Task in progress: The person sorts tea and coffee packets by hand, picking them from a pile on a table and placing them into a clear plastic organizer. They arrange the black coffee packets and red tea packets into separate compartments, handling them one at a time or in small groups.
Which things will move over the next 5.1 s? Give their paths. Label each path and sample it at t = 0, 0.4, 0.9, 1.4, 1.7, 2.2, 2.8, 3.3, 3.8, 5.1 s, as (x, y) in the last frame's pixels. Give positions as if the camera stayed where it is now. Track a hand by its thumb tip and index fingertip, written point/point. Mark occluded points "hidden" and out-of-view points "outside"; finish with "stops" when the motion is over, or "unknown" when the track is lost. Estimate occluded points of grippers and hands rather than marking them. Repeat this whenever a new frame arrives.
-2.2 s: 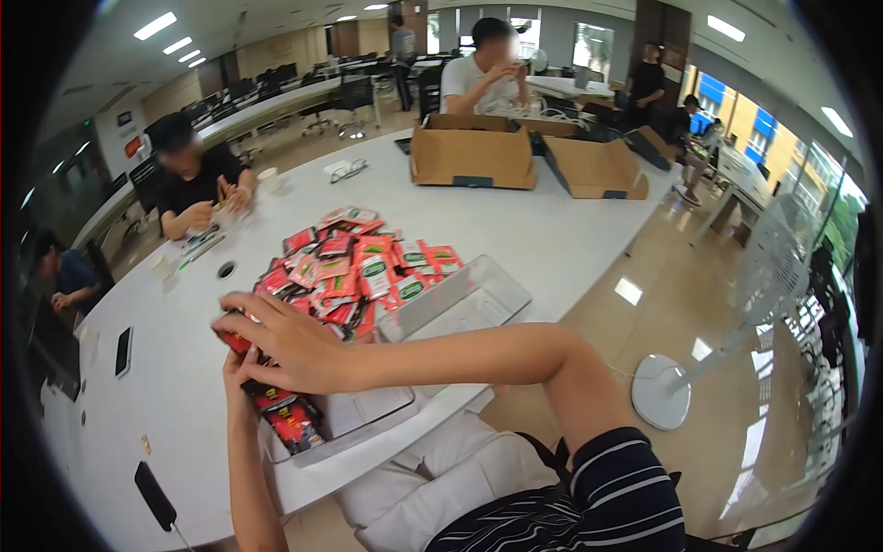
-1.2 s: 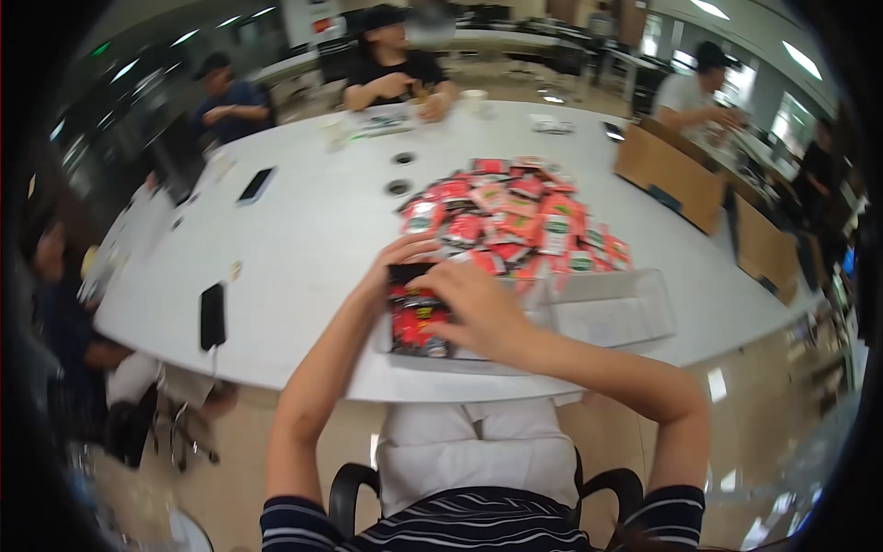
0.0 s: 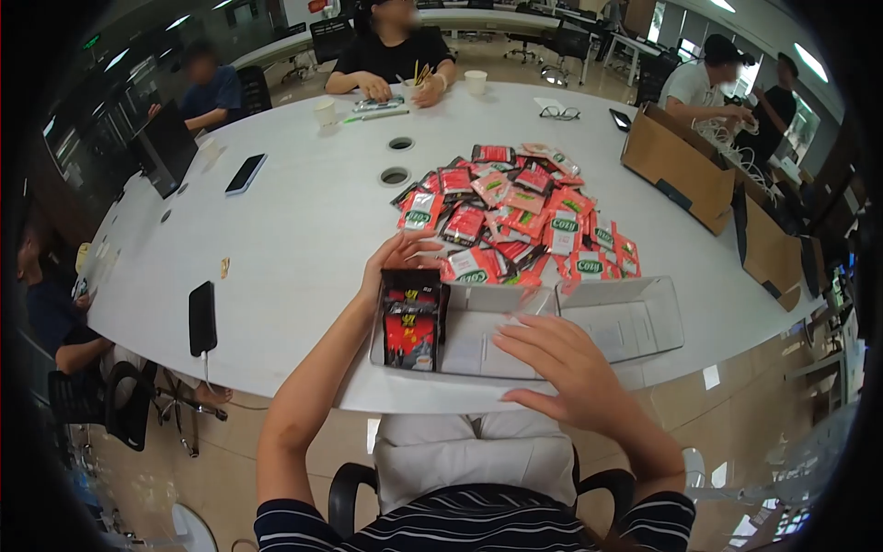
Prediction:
clear plastic bin: (621, 317) (621, 317) (621, 317) (621, 317) (632, 335) (633, 337) (639, 319) stops
red Cozy tea packet: (419, 211) (419, 211) (419, 211) (419, 211) (419, 211) (427, 206) (374, 229) stops
bunch of black coffee packets: hidden hidden hidden hidden hidden (427, 181) (436, 189) (461, 181) (456, 159) (545, 230)
left hand: (399, 230)/(433, 234) (380, 234)/(412, 250) (380, 237)/(418, 256) (383, 232)/(414, 252) (404, 232)/(413, 240) (438, 236)/(432, 203) (439, 220)/(437, 176) (441, 200)/(454, 178) (449, 163)/(443, 166) (505, 227)/(514, 204)
right hand: (507, 402)/(497, 345) (530, 376)/(541, 345) (540, 373)/(568, 353) (606, 355)/(625, 332) (717, 303)/(700, 293) (732, 332)/(704, 305) (730, 328)/(704, 305) (726, 328)/(700, 309) (728, 325)/(701, 310) (547, 249)/(555, 190)

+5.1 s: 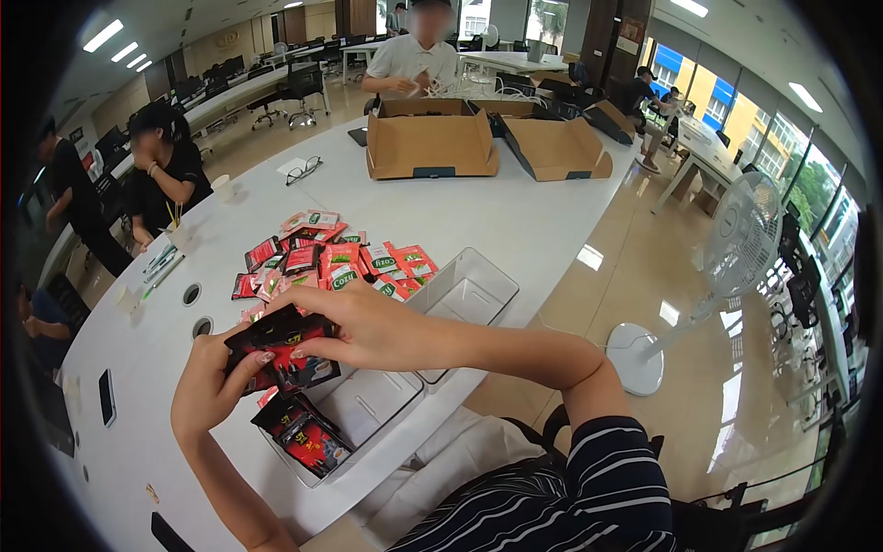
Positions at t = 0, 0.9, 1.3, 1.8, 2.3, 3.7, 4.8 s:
bunch of black coffee packets: (280, 351) (204, 369) (203, 364) (212, 354) (223, 361) (220, 393) (298, 418)
left hand: (267, 355)/(266, 328) (189, 369)/(185, 378) (191, 364)/(188, 374) (192, 358)/(193, 353) (201, 372)/(203, 354) (211, 404)/(191, 357) (247, 438)/(252, 428)
right hand: (299, 355)/(273, 308) (324, 452)/(296, 435) (330, 463)/(249, 393) (323, 459)/(265, 412) (281, 398)/(264, 335) (321, 468)/(272, 400) (314, 442)/(284, 379)

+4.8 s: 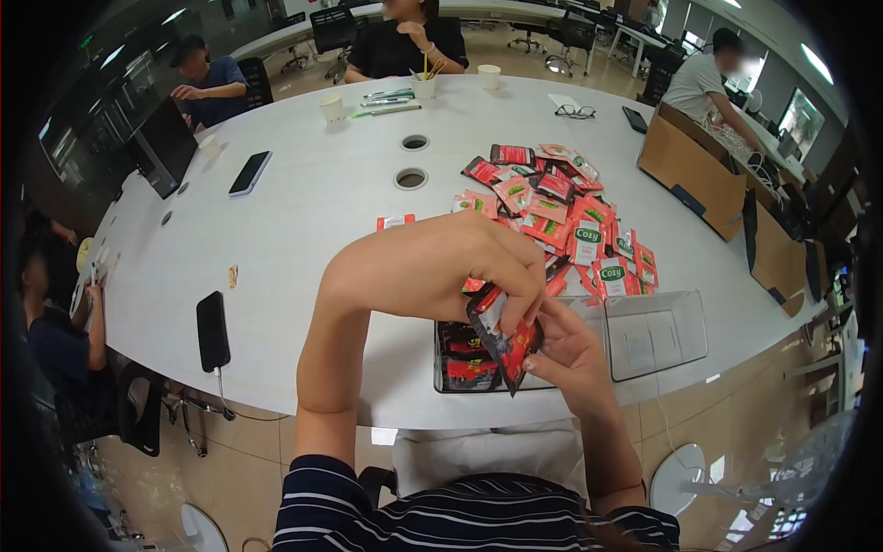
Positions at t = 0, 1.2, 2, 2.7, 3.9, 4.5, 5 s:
bunch of black coffee packets: (504, 331) (474, 313) (481, 324) (485, 318) (471, 306) stops
red Cozy tea packet: hidden (584, 243) (584, 243) (584, 243) (586, 236) (599, 222) (556, 225)
left hand: (468, 324)/(497, 322) (449, 328)/(479, 285) (454, 359)/(451, 304) (454, 344)/(458, 300) (500, 260)/(507, 237) stops
right hand: (517, 369)/(525, 289) (476, 371)/(461, 339) (472, 376)/(494, 266) (478, 374)/(495, 272) (582, 252)/(583, 196) (598, 230)/(598, 203) (546, 230)/(556, 203)

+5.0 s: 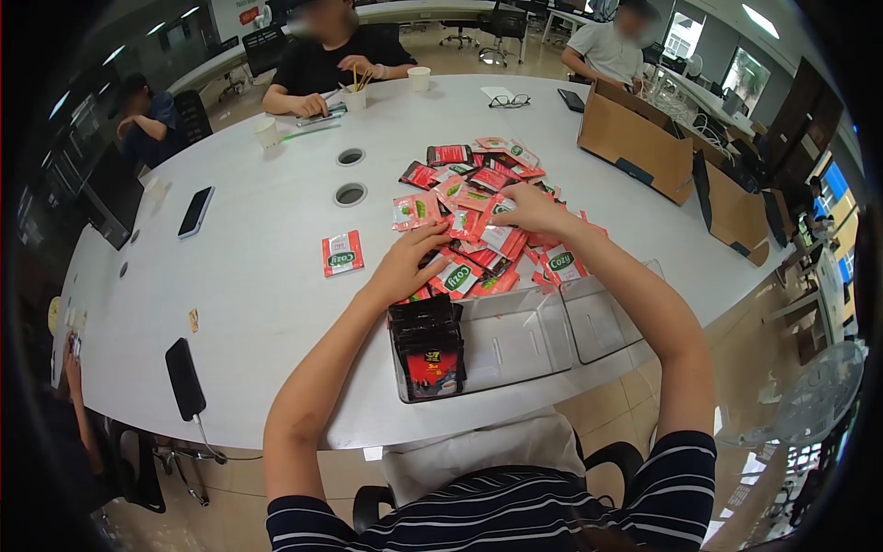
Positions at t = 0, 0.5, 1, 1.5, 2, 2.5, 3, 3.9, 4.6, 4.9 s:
red Cozy tea packet: (499, 218) (459, 223) (457, 207) (426, 217) (454, 186) (606, 292) (579, 289) hidden hidden hidden
red Cozy tea packet: (465, 225) (419, 221) (409, 219) (398, 216) (415, 206) (412, 206) (421, 218) (419, 209) (448, 194) (539, 189)
left hand: (447, 262)/(449, 236) (426, 231)/(415, 209) (408, 229)/(406, 226) (406, 234)/(403, 196) (414, 225)/(419, 219) (413, 223)/(415, 208) (425, 240)/(431, 233) (419, 228)/(427, 228) (391, 218)/(419, 224) (398, 218)/(423, 226)
right hand: (490, 225)/(498, 196) (453, 233)/(442, 192) (449, 215)/(437, 197) (419, 222)/(413, 198) (448, 174)/(446, 157) (609, 301)/(614, 282) (576, 302)/(583, 260) (569, 263)/(562, 228) (448, 230)/(444, 223) (548, 203)/(544, 182)

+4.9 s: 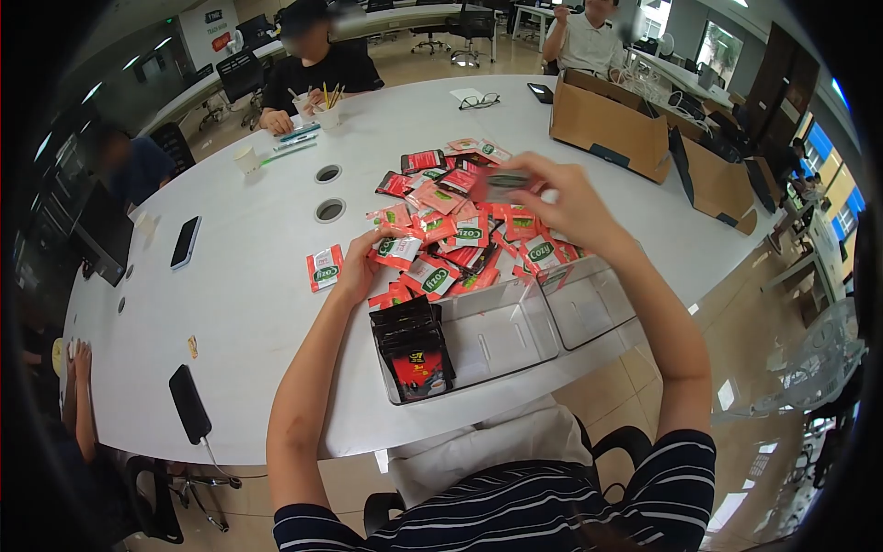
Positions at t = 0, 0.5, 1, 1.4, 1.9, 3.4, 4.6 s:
red Cozy tea packet: (502, 184) (557, 278) (555, 281) (556, 279) hidden hidden hidden
red Cozy tea packet: (396, 250) (393, 249) (397, 239) (391, 232) (461, 245) (558, 289) (564, 279)
left hand: (374, 228)/(399, 233) (375, 231)/(397, 234) (399, 252)/(401, 224) (401, 251)/(378, 208) (447, 274)/(441, 240) (477, 340)/(482, 290) (448, 233)/(448, 214)
right hand: (511, 196)/(506, 176) (570, 290)/(569, 270) (556, 292)/(557, 255) (557, 298)/(548, 244) (480, 252)/(461, 212) (558, 295)/(553, 241) (655, 287)/(649, 256)

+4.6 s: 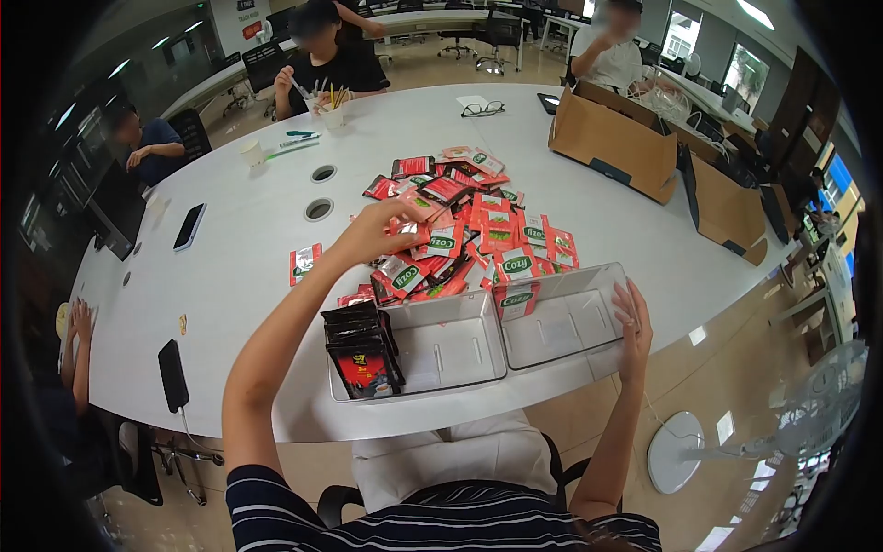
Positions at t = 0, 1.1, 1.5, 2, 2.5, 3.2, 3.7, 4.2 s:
bunch of red Cozy tea packets: (411, 228) (508, 189) (507, 335) (466, 313) (467, 313) (456, 297) (460, 315) (465, 335)
red Cozy tea packet: (560, 247) (560, 247) (569, 246) (561, 212) (542, 223) (561, 212) (517, 273) (495, 307)
left hand: (416, 241)/(420, 222) (487, 194)/(483, 190) (458, 345)/(470, 330) (435, 318)/(443, 316) (428, 322)/(438, 315) (421, 320)/(430, 300) (443, 329)/(441, 317) (448, 334)/(451, 335)
right hand: (629, 316)/(631, 281) (633, 324)/(622, 287) (591, 263)/(581, 239) (579, 222)/(570, 207) (553, 229)/(549, 216) (577, 212)/(576, 208) (536, 268)/(529, 243) (510, 283)/(507, 270)

